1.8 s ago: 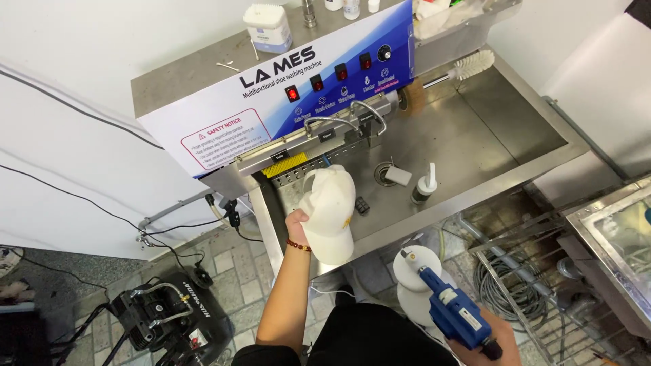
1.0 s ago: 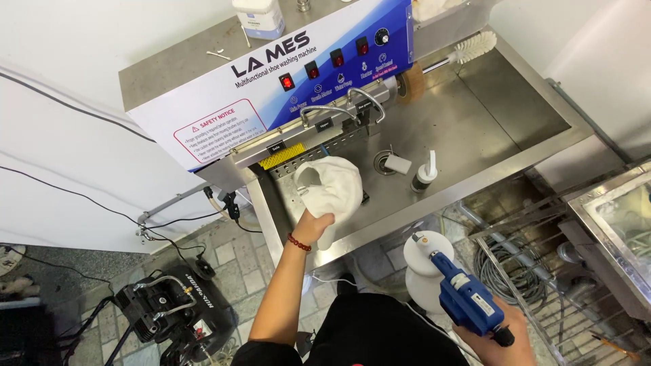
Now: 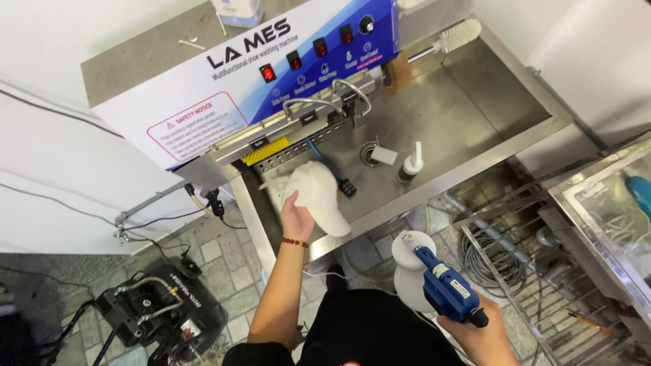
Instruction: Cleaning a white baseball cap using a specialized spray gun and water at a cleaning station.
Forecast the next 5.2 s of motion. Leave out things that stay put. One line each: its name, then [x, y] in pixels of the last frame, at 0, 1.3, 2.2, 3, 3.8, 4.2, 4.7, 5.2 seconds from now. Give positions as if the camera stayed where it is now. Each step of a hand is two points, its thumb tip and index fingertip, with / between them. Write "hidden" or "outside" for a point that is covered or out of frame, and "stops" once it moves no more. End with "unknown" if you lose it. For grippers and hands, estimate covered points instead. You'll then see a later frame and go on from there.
white baseball cap: [317, 194] [308, 187] [308, 187] [309, 184] [297, 187] [306, 192] [312, 203] [293, 226]
blue spray gun with white bottle: [441, 285] [422, 298] [426, 295] [430, 299] [439, 288] [434, 281] [428, 284] [420, 281]
left hand: [293, 192]/[305, 179] [275, 183]/[292, 171] [271, 183]/[292, 169] [270, 180]/[291, 165] [260, 193]/[287, 170] [280, 186]/[287, 177] [287, 199]/[294, 193] [275, 231]/[288, 223]
right hand: [439, 318]/[446, 294] [436, 329]/[437, 294] [438, 329]/[436, 296] [443, 332]/[437, 296] [439, 323]/[442, 293] [431, 317]/[437, 295] [428, 319]/[433, 295] [426, 318]/[426, 298]

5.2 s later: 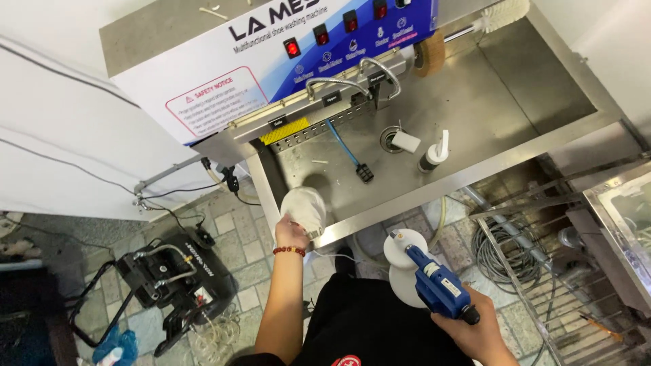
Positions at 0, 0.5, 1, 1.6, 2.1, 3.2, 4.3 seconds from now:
white baseball cap: [304, 209] [312, 194] [309, 182] [314, 181] [313, 180] [308, 189] [317, 189]
blue spray gun with white bottle: [432, 279] [425, 286] [426, 297] [429, 299] [431, 298] [435, 295] [444, 297]
left hand: [286, 213]/[299, 206] [294, 196]/[298, 197] [291, 183]/[294, 187] [293, 181]/[298, 179] [292, 182]/[296, 180] [292, 196]/[304, 176] [289, 203]/[299, 172]
right hand: [435, 317]/[438, 297] [434, 322]/[435, 288] [440, 330]/[437, 302] [441, 330]/[436, 297] [442, 328]/[437, 293] [441, 325]/[441, 291] [448, 329]/[449, 293]

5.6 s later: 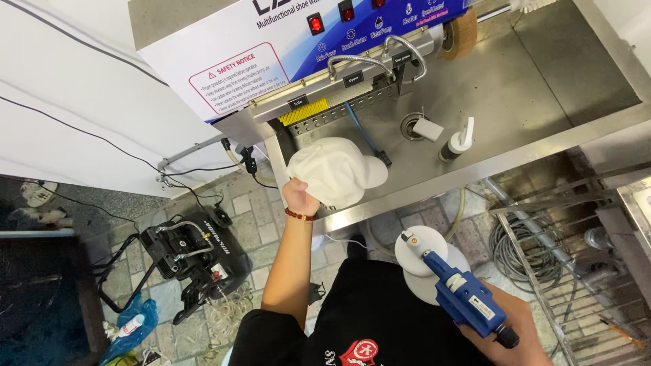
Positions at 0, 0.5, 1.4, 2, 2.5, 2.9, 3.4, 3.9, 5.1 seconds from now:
white baseball cap: [334, 172] [334, 171] [326, 168] [338, 171] [338, 172] [337, 171] [337, 169] [337, 170] [345, 179]
blue spray gun with white bottle: [457, 291] [461, 289] [453, 285] [439, 283] [442, 284] [443, 285] [443, 285] [444, 285] [428, 247]
left hand: [303, 185]/[316, 154] [304, 185]/[317, 153] [320, 158]/[320, 171] [322, 166]/[325, 180] [322, 166]/[324, 179] [320, 165]/[324, 177] [320, 164]/[323, 177] [317, 165]/[319, 177] [332, 167]/[337, 171]
right hand: [462, 325]/[463, 286] [459, 319]/[463, 284] [453, 317]/[460, 283] [451, 320]/[452, 286] [454, 320]/[454, 287] [451, 321]/[455, 282] [452, 321]/[454, 285] [450, 320]/[451, 285] [431, 283]/[438, 265]

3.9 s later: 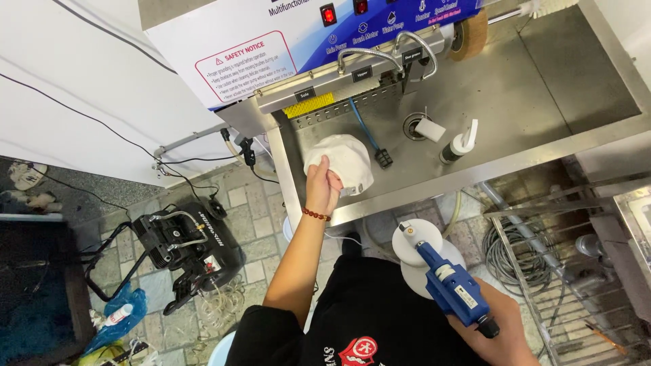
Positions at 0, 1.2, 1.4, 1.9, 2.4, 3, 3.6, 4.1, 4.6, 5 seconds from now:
white baseball cap: [341, 163] [347, 174] [340, 165] [336, 161] [330, 157] [334, 154] [334, 155] [333, 155] stops
blue spray gun with white bottle: [446, 282] [430, 244] [426, 241] [423, 245] [414, 249] [426, 263] [433, 256] [426, 261] [429, 260] [433, 264]
left hand: [321, 157]/[323, 169] [334, 161]/[339, 166] [332, 163]/[342, 158] [324, 158]/[339, 148] [311, 156]/[323, 140] [301, 159]/[316, 143] [303, 159]/[318, 142] [304, 155]/[320, 139] stops
right hand: [450, 316]/[452, 281] [432, 279]/[440, 262] [430, 276]/[435, 256] [431, 281]/[438, 258] [428, 287]/[435, 266] [444, 300]/[445, 272] [447, 297]/[450, 268] [442, 299]/[444, 275] [444, 298]/[447, 272] [448, 302]/[452, 273]

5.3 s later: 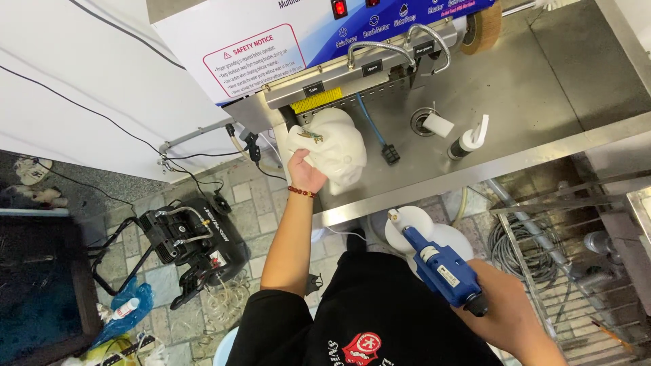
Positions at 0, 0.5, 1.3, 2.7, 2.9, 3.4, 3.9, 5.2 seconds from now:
white baseball cap: [332, 148] [334, 155] [334, 154] [335, 157] [336, 157] [340, 160] [328, 149] [332, 157]
left hand: [306, 150]/[320, 132] [321, 152]/[335, 142] [326, 158]/[339, 152] [333, 166]/[332, 179] [333, 166]/[332, 178] [327, 162]/[339, 148] [342, 163]/[335, 149] [351, 167]/[345, 154]
right hand: [452, 304]/[454, 274] [450, 297]/[457, 269] [450, 297]/[458, 269] [443, 289]/[451, 268] [445, 292]/[452, 271] [443, 299]/[451, 273] [445, 301]/[455, 274] [441, 296]/[451, 271]

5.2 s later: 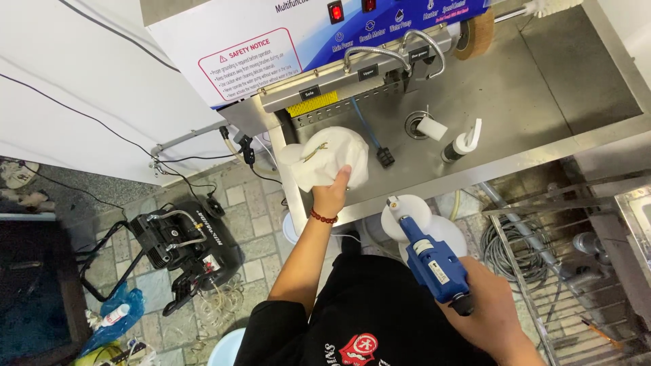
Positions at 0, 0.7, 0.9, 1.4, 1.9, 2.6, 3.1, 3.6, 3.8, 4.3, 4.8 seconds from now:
white baseball cap: [328, 158] [347, 164] [344, 160] [345, 159] [345, 158] [344, 158] [342, 153] [339, 153] [337, 152] [336, 150] [332, 149]
left hand: [347, 167]/[340, 154] [324, 156]/[329, 166] [323, 157]/[328, 168] [323, 157]/[327, 169] [323, 157]/[329, 169] [323, 157]/[330, 168] [317, 150]/[330, 159] [315, 150]/[333, 153] [313, 149]/[332, 151] [311, 150]/[328, 155] [312, 153]/[325, 165]

